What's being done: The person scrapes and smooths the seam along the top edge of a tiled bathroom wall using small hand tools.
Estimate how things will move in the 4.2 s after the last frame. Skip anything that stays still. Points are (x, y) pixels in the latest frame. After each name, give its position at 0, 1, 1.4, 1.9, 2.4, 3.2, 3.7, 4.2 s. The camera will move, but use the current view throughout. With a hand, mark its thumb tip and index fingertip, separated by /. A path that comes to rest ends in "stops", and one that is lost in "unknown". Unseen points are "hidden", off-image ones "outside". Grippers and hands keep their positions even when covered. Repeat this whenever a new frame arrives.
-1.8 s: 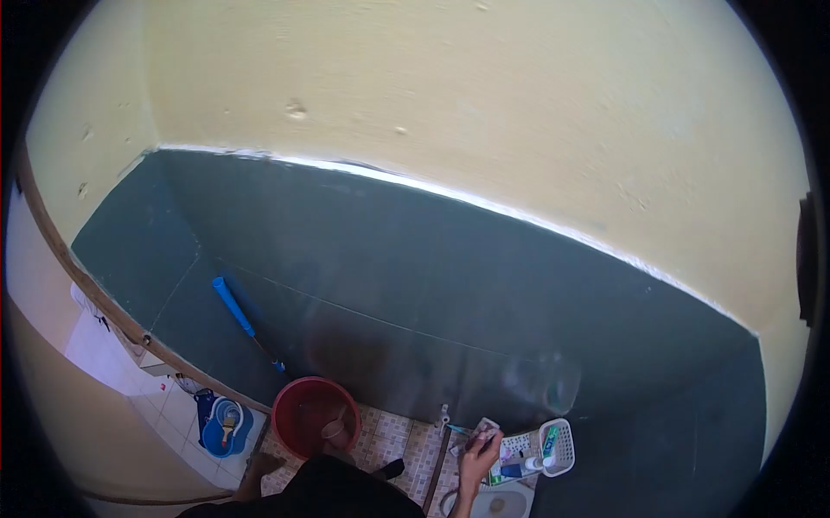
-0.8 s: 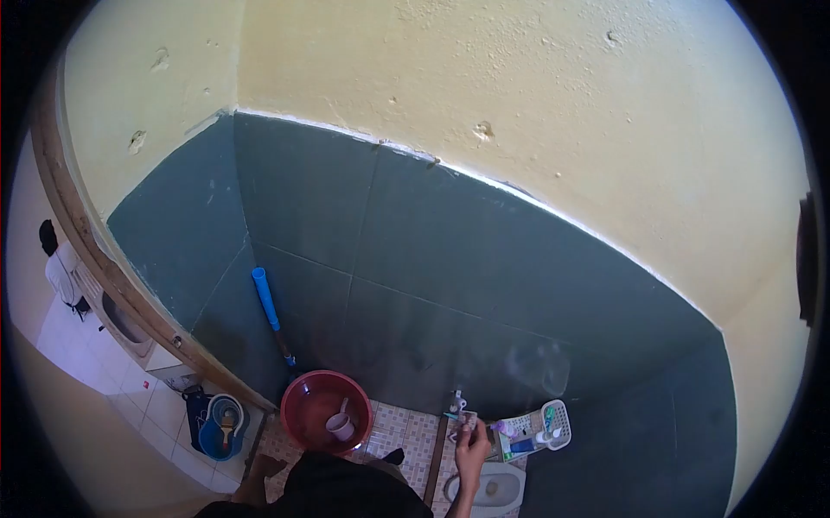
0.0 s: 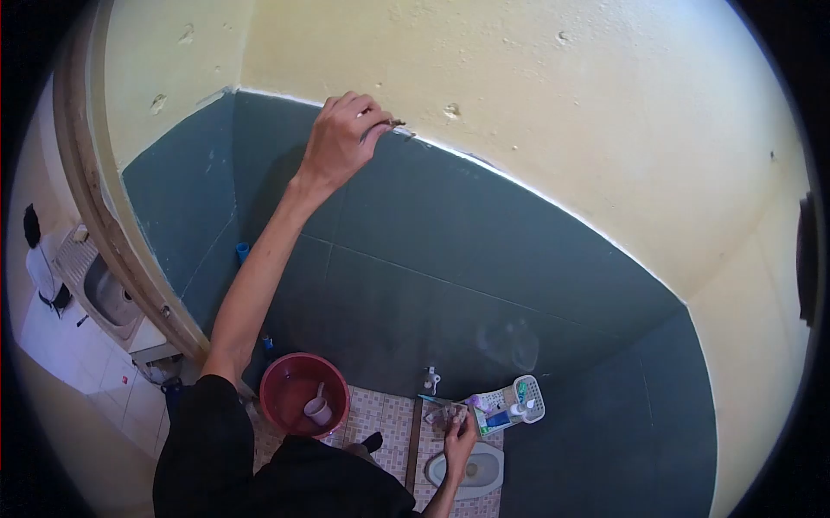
folded sandpaper piece: (458, 414) (459, 425) (460, 417) (447, 414) (433, 427) (421, 422) stops
left hand: (385, 128)/(388, 122) (391, 128)/(403, 127) (393, 137)/(399, 131) (411, 154)/(404, 129) (420, 145)/(404, 129) stops
right hand: (457, 417)/(460, 410) (459, 431)/(462, 426) (460, 424)/(465, 416) (447, 421)/(450, 414) (434, 432)/(437, 426) (419, 425)/(420, 419) stops

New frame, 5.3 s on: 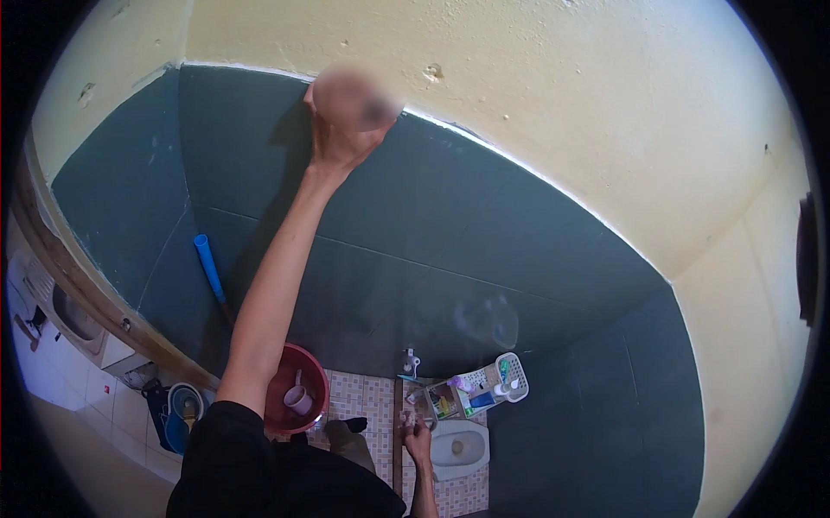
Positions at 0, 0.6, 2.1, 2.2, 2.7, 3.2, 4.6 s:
folded sandpaper piece: (410, 418) (408, 420) (401, 438) (401, 438) (402, 441) (404, 422) (455, 419)
right hand: (406, 421)/(406, 415) (406, 423)/(405, 416) (400, 439)/(399, 433) (401, 440)/(400, 434) (400, 443)/(400, 437) (402, 424)/(401, 417) (457, 422)/(456, 416)

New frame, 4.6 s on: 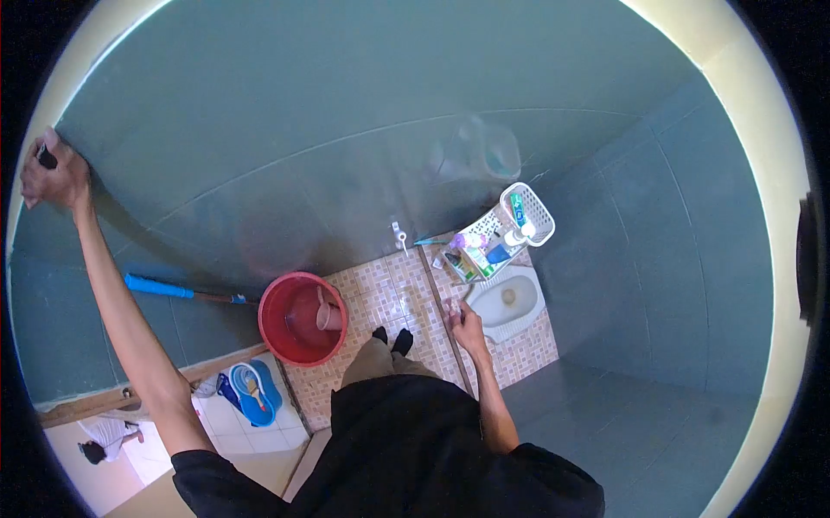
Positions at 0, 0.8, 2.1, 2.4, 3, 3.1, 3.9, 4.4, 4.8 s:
folded sandpaper piece: (453, 307) (457, 214) outside outside outside outside outside outside outside
right hand: (454, 311)/(454, 302) (463, 220)/(463, 214) outside outside outside outside outside outside outside

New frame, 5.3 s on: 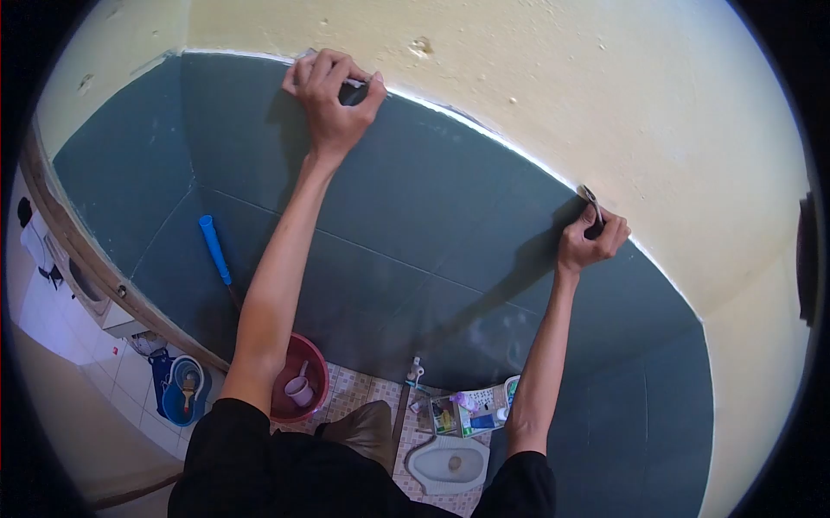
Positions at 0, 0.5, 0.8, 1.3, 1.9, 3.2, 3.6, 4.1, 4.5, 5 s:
left hand: (376, 77)/(363, 85) (376, 74)/(361, 84) (375, 77)/(362, 83) (375, 78)/(360, 81) (373, 78)/(361, 84) (375, 89)/(373, 83) (368, 90)/(373, 83) (366, 84)/(375, 83) (364, 84)/(374, 83) (368, 94)/(374, 84)

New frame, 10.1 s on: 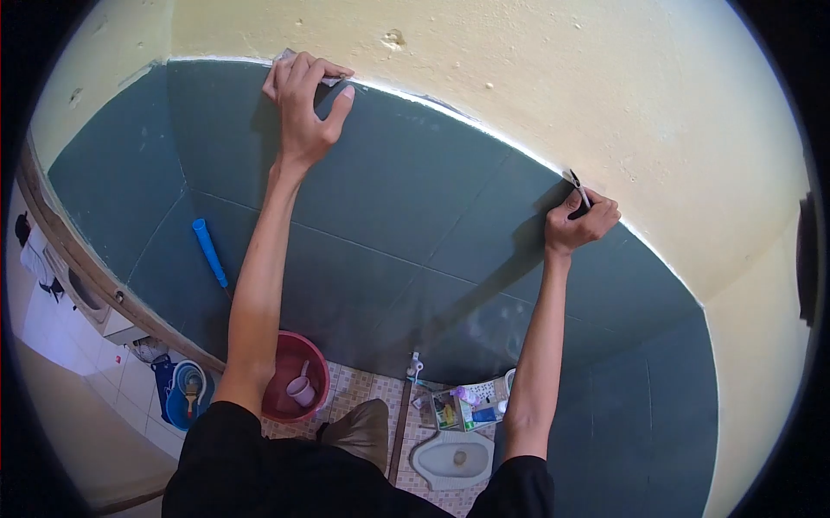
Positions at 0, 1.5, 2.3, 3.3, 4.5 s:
left hand: (351, 90)/(347, 79) (342, 85)/(349, 78) (339, 93)/(348, 79) (334, 94)/(347, 78) (333, 99)/(347, 78)

